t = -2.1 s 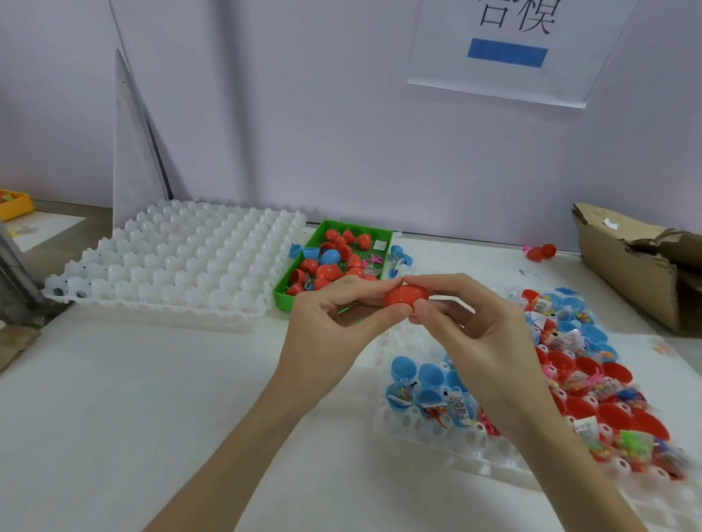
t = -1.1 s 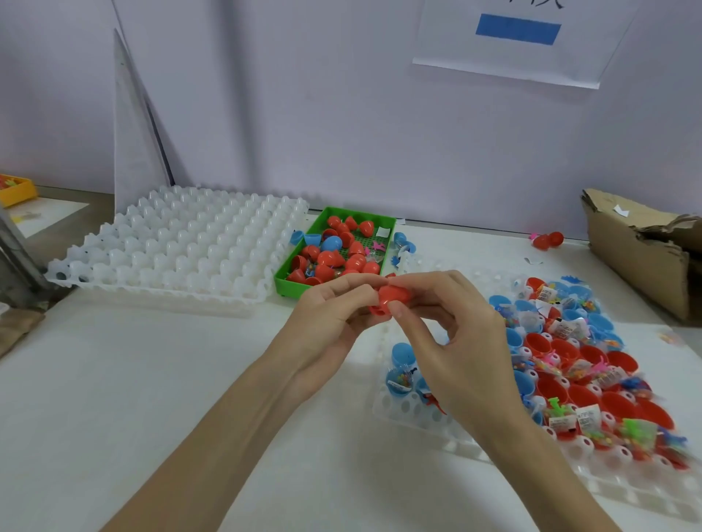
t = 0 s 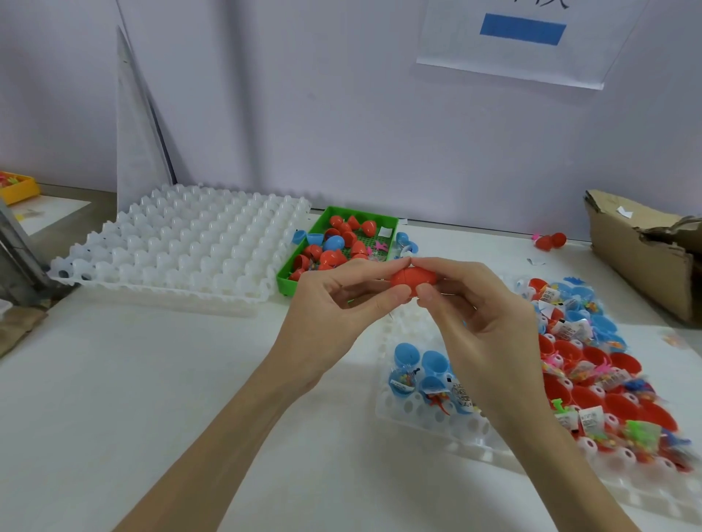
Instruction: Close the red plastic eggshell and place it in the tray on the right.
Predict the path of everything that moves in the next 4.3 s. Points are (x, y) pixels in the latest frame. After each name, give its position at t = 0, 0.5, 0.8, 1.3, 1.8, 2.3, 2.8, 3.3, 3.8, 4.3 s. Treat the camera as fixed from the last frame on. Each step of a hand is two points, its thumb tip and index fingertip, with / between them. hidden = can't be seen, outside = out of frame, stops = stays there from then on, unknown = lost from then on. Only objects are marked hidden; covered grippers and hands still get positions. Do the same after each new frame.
red plastic eggshell: (414, 280) (422, 285) (427, 290) (422, 287) (415, 287) (416, 278) (414, 288) (419, 283) (415, 290) (410, 288)
left hand: (402, 290)/(404, 257) (414, 292)/(414, 269) (417, 293)/(415, 275) (415, 292)/(411, 276) (423, 294)/(414, 270) (406, 275)/(415, 279) (406, 275)/(412, 299) (407, 282)/(420, 284) (405, 276)/(414, 310) (394, 273)/(441, 305)
right hand: (422, 291)/(420, 260) (401, 304)/(423, 261) (410, 302)/(418, 278) (409, 301)/(422, 267) (409, 305)/(415, 264) (397, 300)/(415, 244) (401, 302)/(405, 267) (404, 296)/(418, 253) (399, 300)/(407, 289) (396, 299)/(406, 263)

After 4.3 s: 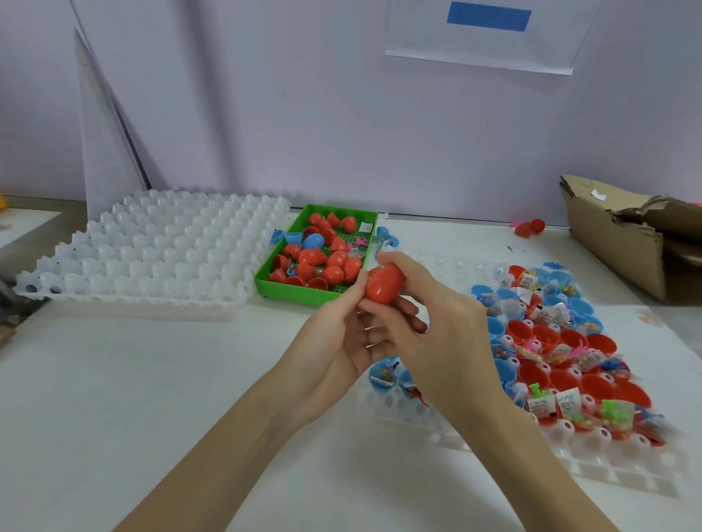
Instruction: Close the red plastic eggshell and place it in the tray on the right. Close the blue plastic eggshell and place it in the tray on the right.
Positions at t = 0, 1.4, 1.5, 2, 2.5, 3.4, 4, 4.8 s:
blue plastic eggshell: (430, 319) (430, 319) (501, 296) (443, 277) (394, 282) (386, 270) (372, 273) (371, 275)
left hand: (368, 268)/(415, 298) (331, 258)/(376, 260) (332, 257)/(380, 271) (413, 314)/(400, 270) (395, 300)/(384, 283) (374, 285)/(381, 275) (366, 285)/(357, 268) (365, 288)/(376, 255)
right hand: (370, 295)/(378, 258) (485, 274)/(478, 275) (482, 286)/(481, 283) (433, 258)/(439, 266) (414, 265)/(410, 262) (386, 272)/(390, 254) (378, 275)/(381, 256) (376, 270)/(383, 262)

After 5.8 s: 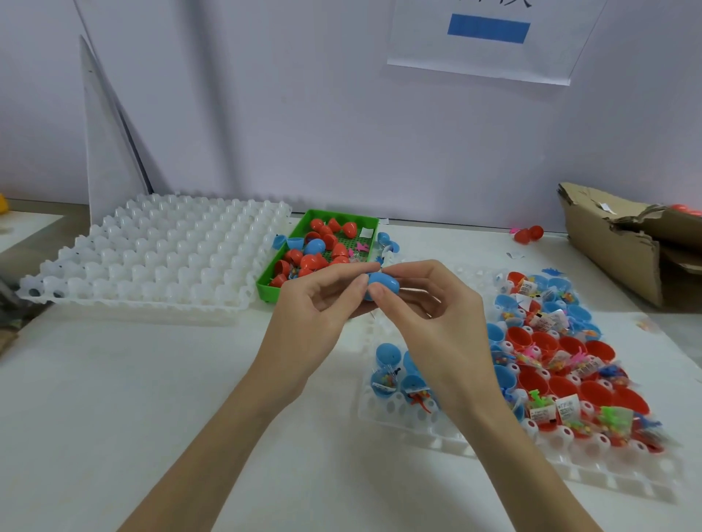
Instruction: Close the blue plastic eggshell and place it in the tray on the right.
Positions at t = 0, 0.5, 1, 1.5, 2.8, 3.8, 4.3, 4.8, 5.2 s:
left hand: (359, 283)/(376, 266) (360, 285)/(373, 270) (370, 294)/(369, 255) (371, 296)/(367, 256) (375, 303)/(368, 271) (376, 287)/(386, 250) (382, 301)/(380, 269) (381, 290)/(389, 265) (377, 304)/(382, 264)
right hand: (373, 286)/(383, 269) (368, 292)/(374, 275) (385, 284)/(384, 258) (367, 292)/(380, 245) (368, 293)/(368, 278) (383, 286)/(361, 252) (380, 282)/(339, 272) (382, 275)/(348, 269) (381, 274)/(364, 273)

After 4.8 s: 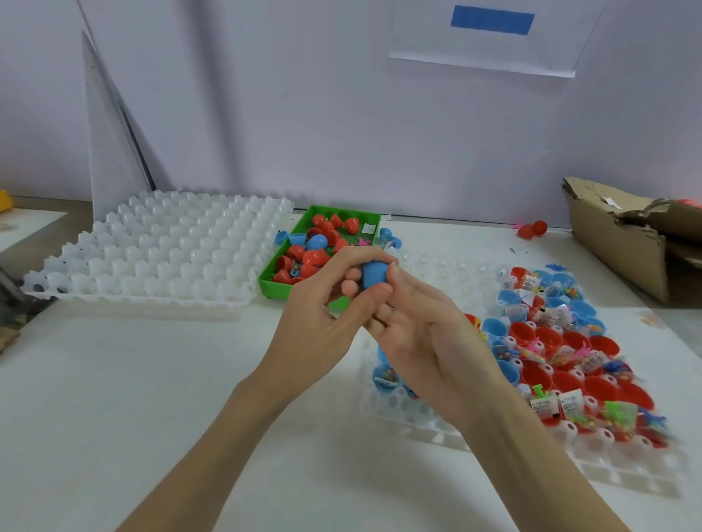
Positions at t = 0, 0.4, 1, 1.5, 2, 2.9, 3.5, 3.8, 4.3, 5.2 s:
blue plastic eggshell: (375, 275) (380, 282) (383, 289) (390, 273) hidden hidden hidden hidden hidden hidden
blue plastic eggshell: hidden hidden hidden hidden (447, 327) (419, 299) (385, 293) (388, 285) (395, 275) (376, 275)
left hand: (383, 283)/(392, 258) (380, 298)/(384, 258) (382, 301)/(383, 261) (393, 308)/(376, 248) (362, 278)/(363, 270) (422, 333)/(416, 290) (391, 307)/(374, 272) (388, 299)/(385, 289) (384, 293)/(386, 273) (371, 278)/(366, 261)
right hand: (384, 269)/(351, 263) (383, 267)/(367, 267) (356, 302)/(381, 284) (388, 271)/(386, 266) (554, 190)/(531, 198) (424, 281)/(430, 286) (398, 288)/(395, 274) (405, 276)/(401, 266) (417, 267)/(408, 260) (396, 278)/(392, 261)

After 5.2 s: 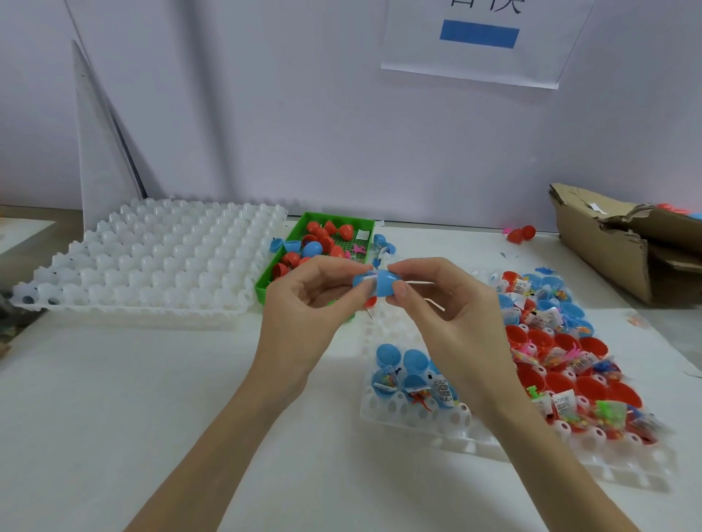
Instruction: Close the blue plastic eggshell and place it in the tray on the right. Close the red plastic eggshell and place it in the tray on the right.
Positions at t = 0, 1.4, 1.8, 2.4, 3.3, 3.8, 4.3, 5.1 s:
blue plastic eggshell: (376, 283) (388, 279) (387, 283) (395, 287) (390, 284) (373, 273) (387, 282) hidden
left hand: (368, 285)/(364, 269) (382, 295)/(380, 255) (377, 298)/(375, 264) (368, 298)/(372, 275) (381, 295)/(374, 263) (349, 258)/(378, 270) (358, 264)/(386, 293) (311, 260)/(349, 296)
right hand: (394, 285)/(390, 269) (409, 275)/(396, 260) (370, 298)/(381, 264) (380, 298)/(373, 274) (373, 294)/(384, 245) (361, 302)/(390, 243) (381, 294)/(385, 263) (523, 257)/(511, 252)

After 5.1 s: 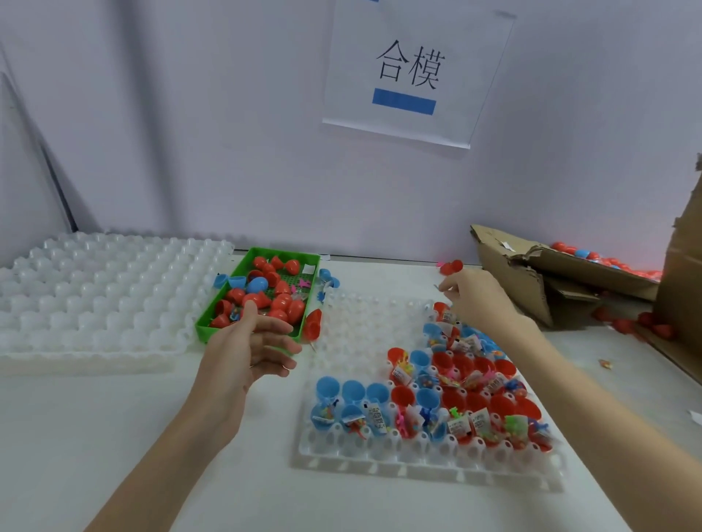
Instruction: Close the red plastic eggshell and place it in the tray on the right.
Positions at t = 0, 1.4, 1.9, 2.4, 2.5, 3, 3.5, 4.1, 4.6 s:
red plastic eggshell: (442, 312) (320, 320) (326, 330) (330, 339) (327, 344) (327, 351) (335, 343) (343, 341) (344, 351)
small packet with white label: (450, 316) hidden (438, 318) (332, 331) (327, 335) (317, 330) (317, 343) (327, 346) (327, 351)
small yellow toy: hidden hidden hidden (350, 349) (340, 353) (330, 353) (344, 321) (339, 320) (333, 334)
left hand: (253, 299)/(289, 333) (316, 332)/(312, 317) (323, 343)/(317, 327) (332, 351)/(326, 323) (331, 355)/(326, 324) (320, 337)/(322, 334) (326, 343)/(315, 333) (327, 347)/(327, 342) (334, 350)/(317, 343)
right hand: (448, 290)/(439, 285) (429, 321)/(428, 308) (442, 314)/(440, 309) (345, 329)/(342, 325) (339, 335)/(335, 330) (328, 337)/(329, 324) (354, 315)/(354, 309) (350, 318)/(349, 312) (348, 330)/(336, 326)

